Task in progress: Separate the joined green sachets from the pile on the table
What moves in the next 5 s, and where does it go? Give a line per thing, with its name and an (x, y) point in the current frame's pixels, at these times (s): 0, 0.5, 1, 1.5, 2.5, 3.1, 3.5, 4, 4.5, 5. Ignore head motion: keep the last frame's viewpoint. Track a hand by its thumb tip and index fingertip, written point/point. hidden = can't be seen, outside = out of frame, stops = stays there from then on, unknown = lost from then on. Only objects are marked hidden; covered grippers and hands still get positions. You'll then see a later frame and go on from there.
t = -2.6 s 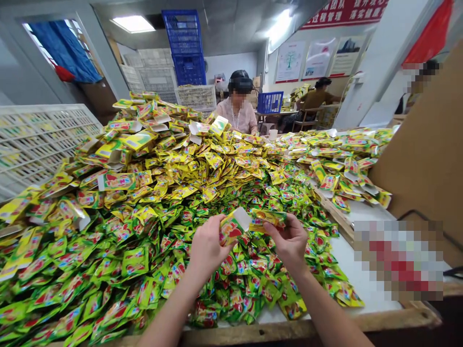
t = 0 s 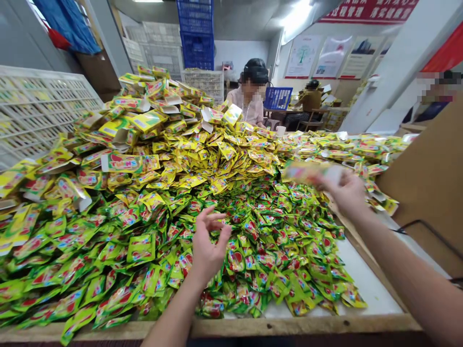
yellow-green carton: (123, 163) (123, 163) (123, 163) (123, 163) (123, 164) (137, 150) (251, 224) (250, 235) (247, 234) (252, 237)
yellow and green sachet bunch: hidden hidden hidden (229, 191) (247, 230) (257, 225) (303, 212) (271, 224) hidden hidden
left hand: (227, 227)/(215, 210) (214, 215)/(206, 208) (224, 192)/(221, 179) (233, 194)/(230, 192) (169, 164)/(154, 156) (162, 163)/(131, 140) (242, 242)/(248, 208) (240, 250)/(249, 222) (247, 247)/(247, 221) (250, 249)/(252, 222)
right hand: (313, 181)/(320, 176) (259, 209)/(257, 202) (273, 205)/(272, 204) (274, 210)/(264, 209) (244, 234)/(243, 228) (257, 225)/(254, 222) (295, 215)/(297, 211) (264, 228)/(264, 223) (254, 233)/(253, 232) (249, 240)/(246, 239)

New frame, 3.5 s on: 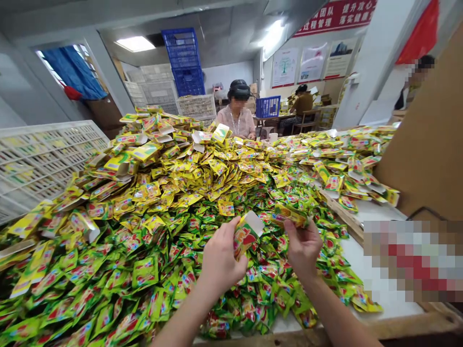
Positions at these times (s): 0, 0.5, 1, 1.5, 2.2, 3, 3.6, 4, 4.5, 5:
yellow-green carton: (247, 234) (245, 244) (242, 244) (247, 246) hidden hidden hidden hidden hidden hidden
yellow and green sachet bunch: (291, 216) (263, 232) hidden hidden hidden hidden hidden hidden hidden hidden
yellow and green sachet bunch: (226, 207) (226, 207) (226, 207) (226, 207) (226, 207) (226, 207) (226, 207) (226, 207) (220, 200) (245, 213)
left hand: (238, 253)/(239, 219) (239, 263)/(244, 232) (245, 258)/(241, 231) (248, 260)/(244, 232) (238, 245)/(229, 225) (235, 241)/(230, 227) (236, 242)/(234, 230) (234, 221)/(231, 210) (228, 212)/(230, 203) (245, 213)/(245, 208)
right hand: (282, 220)/(286, 216) (256, 237)/(258, 232) (248, 243)/(249, 242) (244, 250)/(243, 250) (277, 205)/(278, 202) (282, 196)/(281, 193) (287, 191)/(283, 192) (285, 196)/(276, 204) (260, 230)/(255, 218) (266, 214)/(266, 223)

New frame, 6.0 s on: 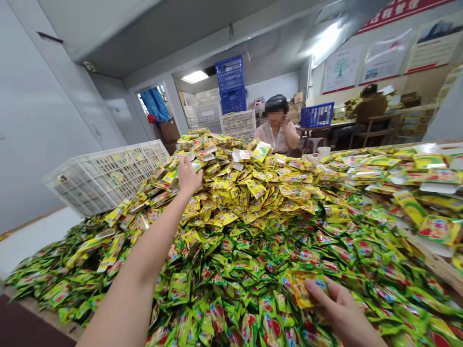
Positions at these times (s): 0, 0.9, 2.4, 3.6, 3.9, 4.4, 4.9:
yellow-green carton: (194, 167) (260, 254) (297, 301) (288, 288) (388, 190) hidden hidden
yellow and green sachet bunch: (305, 287) (324, 271) hidden hidden hidden hidden hidden
left hand: (203, 172)/(194, 160) (259, 272)/(256, 243) (291, 314)/(287, 281) (284, 296)/(278, 280) (271, 288)/(268, 268) (213, 254)/(204, 249) (236, 228)/(230, 219)
right hand: (303, 280)/(307, 293) (320, 264)/(325, 272) (311, 289)/(301, 292) (299, 293)/(303, 278) (387, 189)/(416, 176) (304, 257)/(301, 251) (308, 261)/(313, 252)

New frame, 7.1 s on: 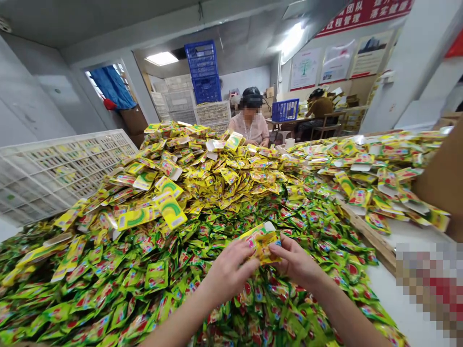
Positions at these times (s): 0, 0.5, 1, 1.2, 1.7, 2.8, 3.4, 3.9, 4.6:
yellow-green carton: (255, 236) (251, 259) (252, 257) (253, 262) (253, 263) (345, 149) hidden hidden hidden
left hand: (249, 268)/(260, 261) (245, 269)/(242, 248) (247, 270)/(246, 248) (254, 276)/(249, 250) (257, 275)/(250, 248) (211, 239)/(203, 229) (199, 234)/(197, 232) (233, 226)/(234, 225) (249, 221)/(243, 227)
right hand: (268, 247)/(264, 240) (272, 248)/(272, 240) (265, 253)/(257, 244) (264, 251)/(265, 243) (249, 269)/(253, 271) (337, 164)/(332, 168) (291, 231)/(290, 227) (294, 238)/(287, 224) (272, 237)/(275, 240)

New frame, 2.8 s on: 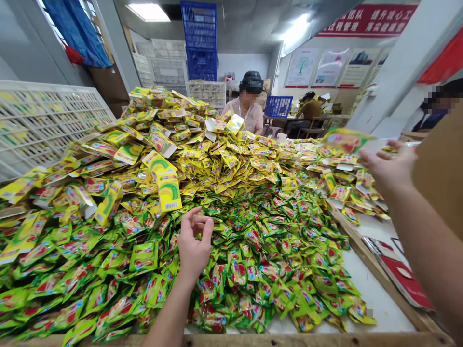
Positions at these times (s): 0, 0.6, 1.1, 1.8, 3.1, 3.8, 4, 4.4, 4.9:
yellow-green carton: (169, 191) (169, 191) (169, 191) (169, 191) (233, 208) (257, 241) (262, 245) (263, 245) (256, 244)
yellow and green sachet bunch: hidden hidden hidden (256, 210) (278, 223) (274, 235) (277, 237) hidden hidden
left hand: (212, 222)/(202, 212) (197, 217)/(195, 215) (232, 211)/(232, 210) (250, 206)/(244, 212) (219, 208)/(213, 195) (249, 248)/(247, 233) (256, 251)/(253, 236) (259, 251)/(254, 231) (255, 253)/(250, 230)
right hand: (343, 158)/(335, 161) (282, 219)/(282, 216) (285, 226)/(280, 213) (272, 223)/(272, 226) (276, 222)/(274, 220) (269, 242)/(266, 235) (266, 245)/(266, 239) (273, 238)/(272, 238) (255, 255)/(255, 246)

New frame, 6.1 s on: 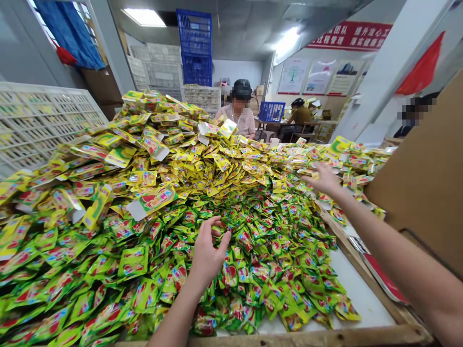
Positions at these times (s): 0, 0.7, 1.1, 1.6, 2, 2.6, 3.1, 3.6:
yellow-green carton: (153, 202) (153, 202) (153, 202) (153, 202) (152, 196) (237, 222) (232, 238) (244, 248)
yellow and green sachet bunch: hidden hidden (209, 180) (247, 232) (257, 229) (258, 234) (263, 227) (259, 239)
left hand: (226, 231)/(220, 219) (219, 185)/(209, 176) (214, 181)/(215, 179) (240, 241)/(246, 233) (180, 202)/(179, 180) (230, 217)/(225, 219) (231, 250)/(228, 229) (238, 256)/(239, 237)
right hand: (292, 179)/(292, 176) (264, 211)/(263, 205) (272, 209)/(272, 203) (254, 223)/(244, 233) (256, 225)/(255, 231) (259, 234)/(250, 227) (261, 231)/(256, 223) (254, 242)/(248, 240)

